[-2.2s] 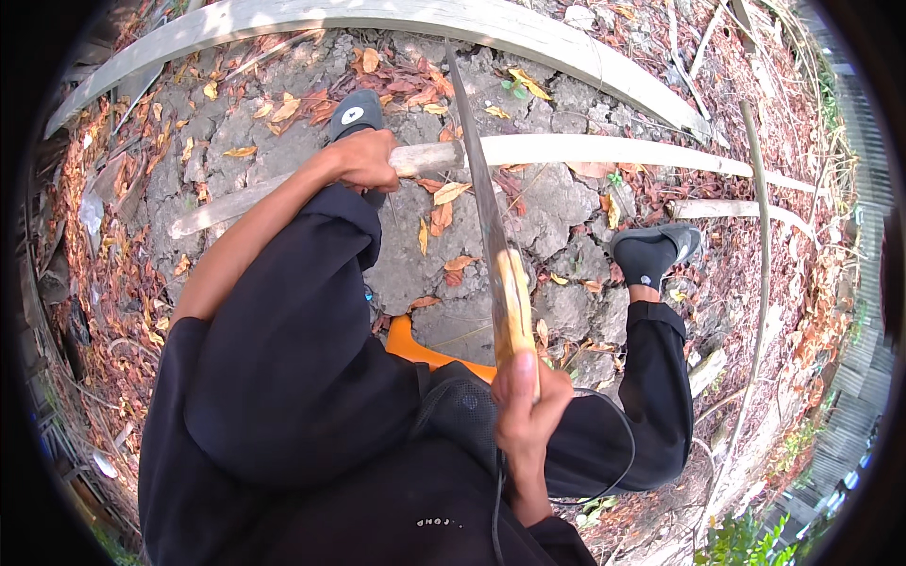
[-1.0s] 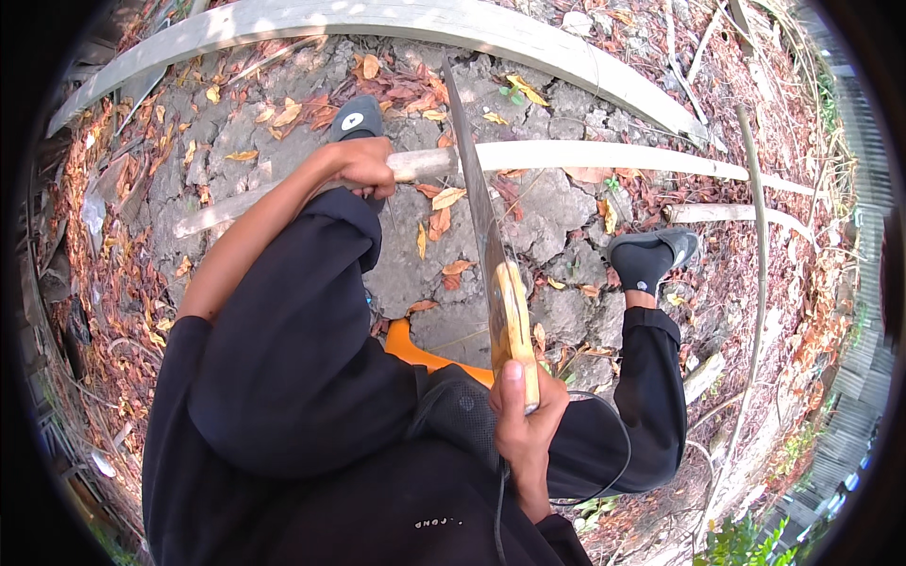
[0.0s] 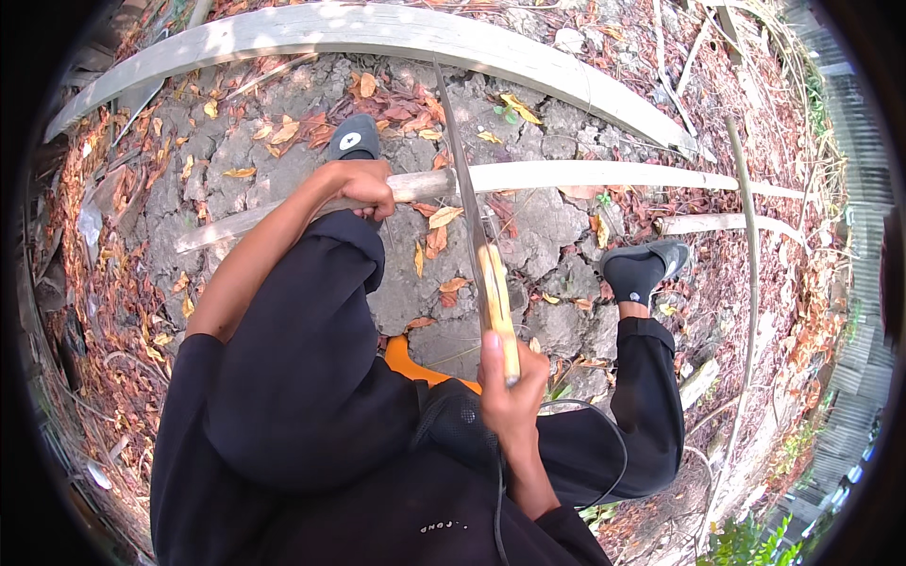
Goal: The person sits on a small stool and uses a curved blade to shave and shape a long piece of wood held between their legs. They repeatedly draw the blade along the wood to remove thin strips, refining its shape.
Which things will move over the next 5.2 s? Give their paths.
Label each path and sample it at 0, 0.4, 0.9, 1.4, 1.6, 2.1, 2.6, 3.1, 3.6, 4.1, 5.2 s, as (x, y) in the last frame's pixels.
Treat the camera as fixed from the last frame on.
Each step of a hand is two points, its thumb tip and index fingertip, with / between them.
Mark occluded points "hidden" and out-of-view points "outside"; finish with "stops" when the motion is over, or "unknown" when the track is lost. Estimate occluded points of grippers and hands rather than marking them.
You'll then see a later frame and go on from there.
hand saw with yellow wooden handle: (478, 238) (497, 273) (487, 235) (506, 290) (487, 279) (491, 287) (487, 275) (514, 260) (497, 276) (479, 252) (494, 279)
right hand: (488, 347)/(483, 371) (520, 375)/(513, 413) (503, 344)/(500, 380) (547, 421)/(529, 440) (518, 413)/(505, 424) (507, 413)/(501, 425) (504, 378)/(502, 414) (601, 343)/(573, 375) (534, 387)/(518, 423) (497, 358)/(494, 400) (507, 378)/(498, 412)

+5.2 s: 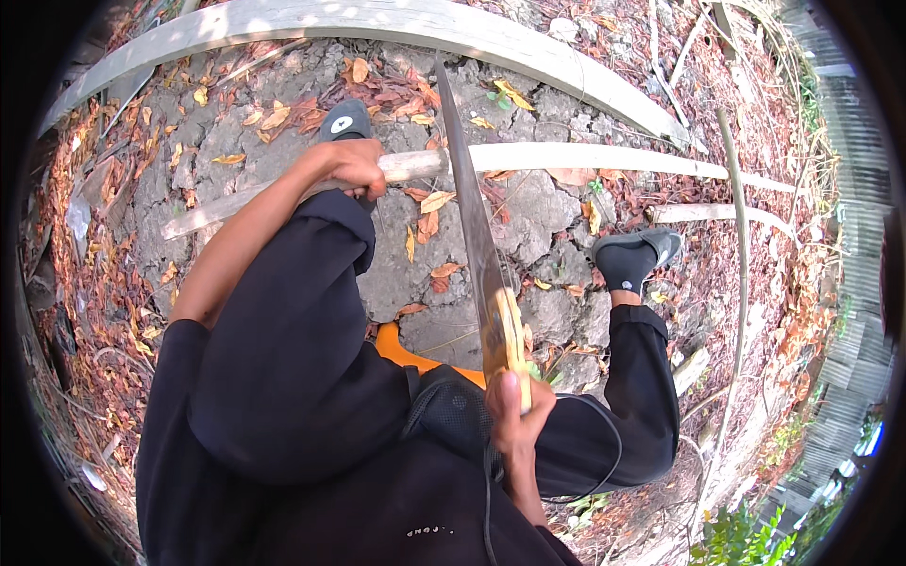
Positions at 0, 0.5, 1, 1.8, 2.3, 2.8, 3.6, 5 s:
hand saw with yellow wooden handle: (487, 262) (477, 228) (482, 250) (502, 295) (502, 301) (501, 290) (501, 296) (468, 237)
long wooden stick, partly shaved white: (486, 157) (484, 160) (486, 159) (483, 159) (478, 154) (479, 135) (480, 149) (475, 149)
left hand: (367, 196)/(370, 189) (368, 199)/(370, 194) (368, 202)/(366, 196) (369, 197)/(365, 190) (377, 197)/(374, 174) (358, 163)/(373, 138) (372, 185)/(381, 162) (359, 178)/(379, 147)
right hand: (502, 361)/(493, 396) (500, 330)/(498, 373) (497, 356)/(489, 393) (533, 446)/(534, 439) (539, 460)/(534, 455) (522, 430)/(518, 434) (535, 430)/(527, 426) (485, 361)/(485, 377)

